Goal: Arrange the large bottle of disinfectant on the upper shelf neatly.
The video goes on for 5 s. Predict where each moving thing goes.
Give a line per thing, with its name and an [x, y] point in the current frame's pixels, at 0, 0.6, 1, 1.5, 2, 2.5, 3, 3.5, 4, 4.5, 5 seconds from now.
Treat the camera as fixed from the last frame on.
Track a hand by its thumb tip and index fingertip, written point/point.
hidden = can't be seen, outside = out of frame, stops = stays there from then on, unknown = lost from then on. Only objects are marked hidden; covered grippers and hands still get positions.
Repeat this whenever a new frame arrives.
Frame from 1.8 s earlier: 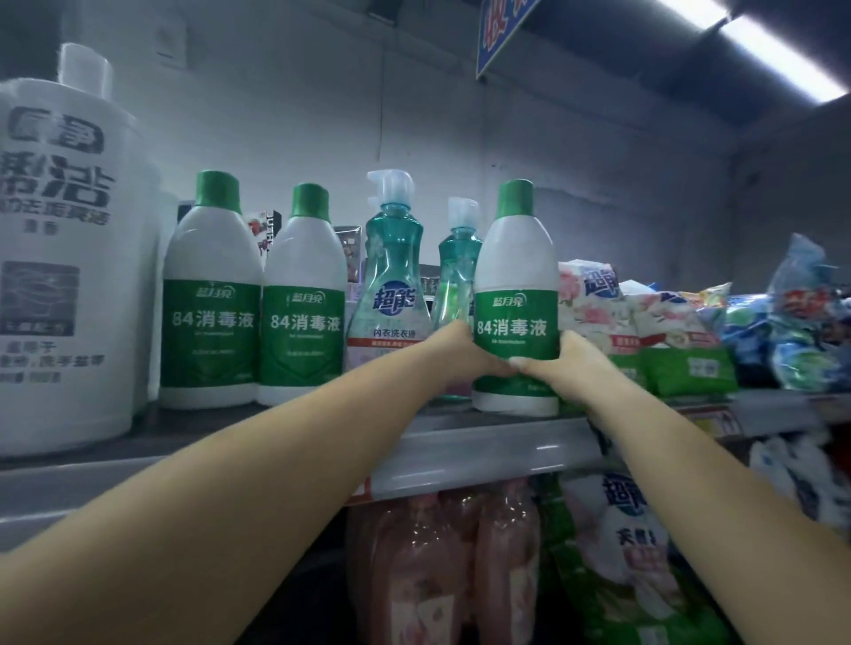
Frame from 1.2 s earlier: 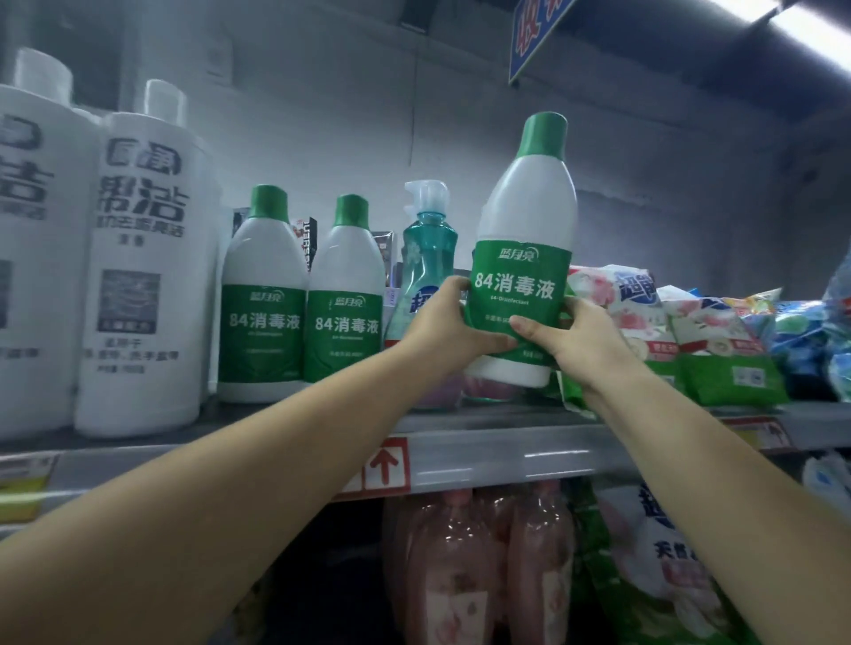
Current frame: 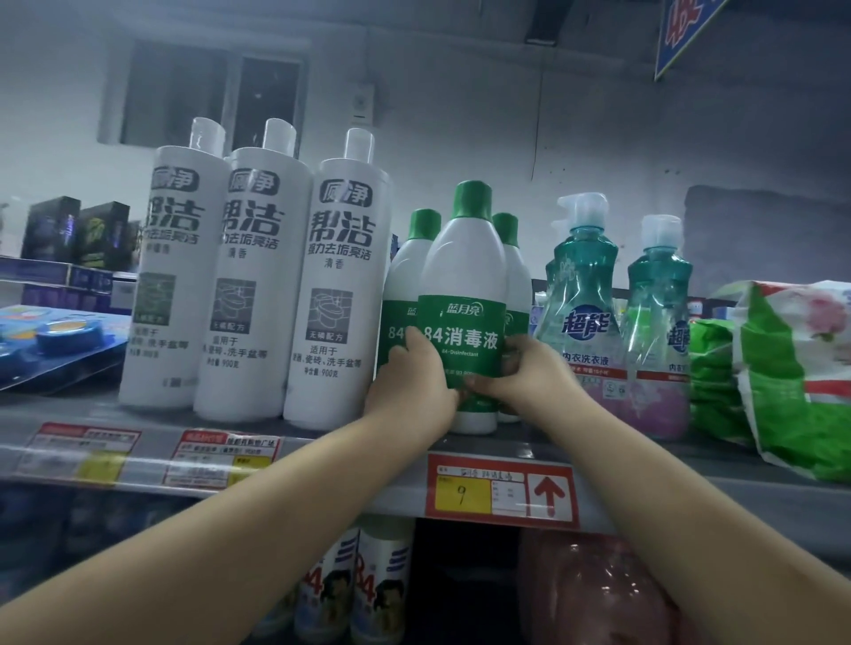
large white disinfectant bottle with green cap and label: [464, 311] [434, 307] [471, 310] [508, 314] [511, 314] [511, 315] [513, 315] [512, 314] [518, 311] [509, 318] [509, 318]
left hand: [466, 391]/[422, 342] [447, 391]/[395, 310] [447, 373]/[440, 336] [465, 395]/[473, 333] [465, 400]/[476, 334] [467, 403]/[477, 336] [464, 403]/[478, 339] [465, 404]/[479, 341] [419, 369]/[441, 300] [274, 349]/[231, 260] [287, 355]/[216, 260]
right hand: [461, 378]/[483, 350] [452, 375]/[463, 355] [444, 359]/[502, 333] [474, 350]/[564, 296] [479, 352]/[544, 268] [481, 353]/[558, 284] [482, 361]/[566, 285] [475, 391]/[560, 298] [429, 336]/[471, 272] [297, 370]/[354, 343] [293, 361]/[375, 335]

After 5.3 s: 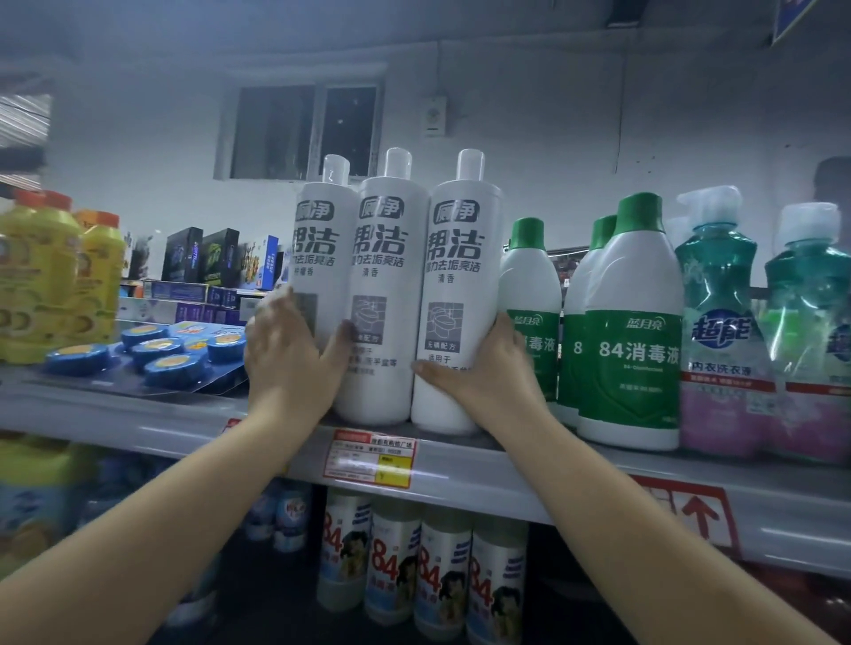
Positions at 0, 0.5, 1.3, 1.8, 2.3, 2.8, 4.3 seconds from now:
left hand: [350, 317]/[291, 281] [348, 337]/[318, 323] [402, 336]/[353, 286] [397, 271]/[349, 203] [427, 203]/[372, 175] [431, 181]/[380, 195] [415, 223]/[376, 179]
right hand: [410, 364]/[482, 317] [382, 356]/[411, 268] [414, 340]/[483, 255] [413, 343]/[497, 305] [418, 341]/[517, 280] [424, 341]/[522, 288] [418, 331]/[491, 292]

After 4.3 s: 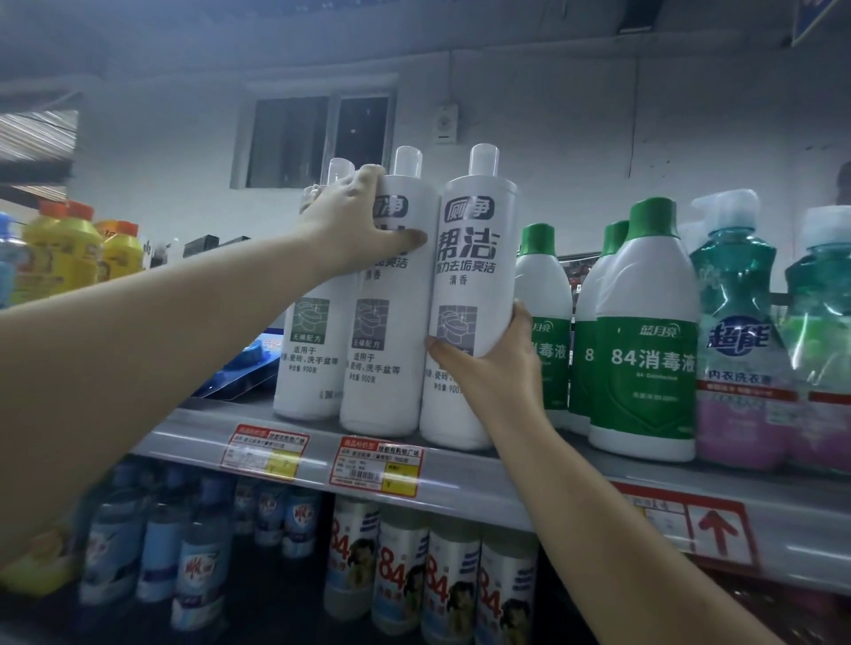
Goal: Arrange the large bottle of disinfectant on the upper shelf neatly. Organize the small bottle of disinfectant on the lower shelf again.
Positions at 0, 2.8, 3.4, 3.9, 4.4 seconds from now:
small translucent 84 disinfectant bottle with red cap: [507, 592] [507, 592] [507, 592] [507, 592] [509, 565]
right hand: [427, 339]/[500, 299] [508, 265]/[553, 231] [547, 417]/[536, 346] outside [492, 623]/[527, 585]

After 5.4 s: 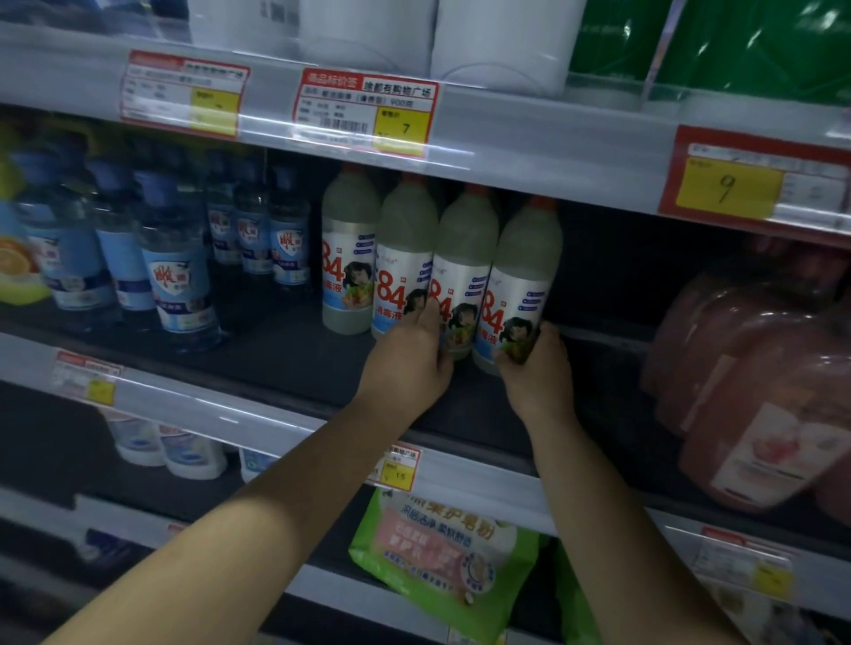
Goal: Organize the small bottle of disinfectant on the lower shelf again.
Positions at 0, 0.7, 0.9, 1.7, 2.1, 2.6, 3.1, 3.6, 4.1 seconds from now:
left hand: [444, 342]/[439, 294] [374, 309]/[331, 257] [373, 306]/[325, 272] [358, 305]/[330, 295] [366, 274]/[334, 256] [367, 278]/[333, 256] [371, 304]/[331, 253] [404, 342]/[380, 263] [410, 362]/[406, 295]
right hand: [495, 349]/[523, 321] [426, 331]/[452, 268] [380, 345]/[388, 280] [370, 352]/[399, 279] [373, 350]/[399, 279] [376, 350]/[402, 278] [387, 346]/[409, 276] [425, 354]/[431, 288] [423, 367]/[433, 306]

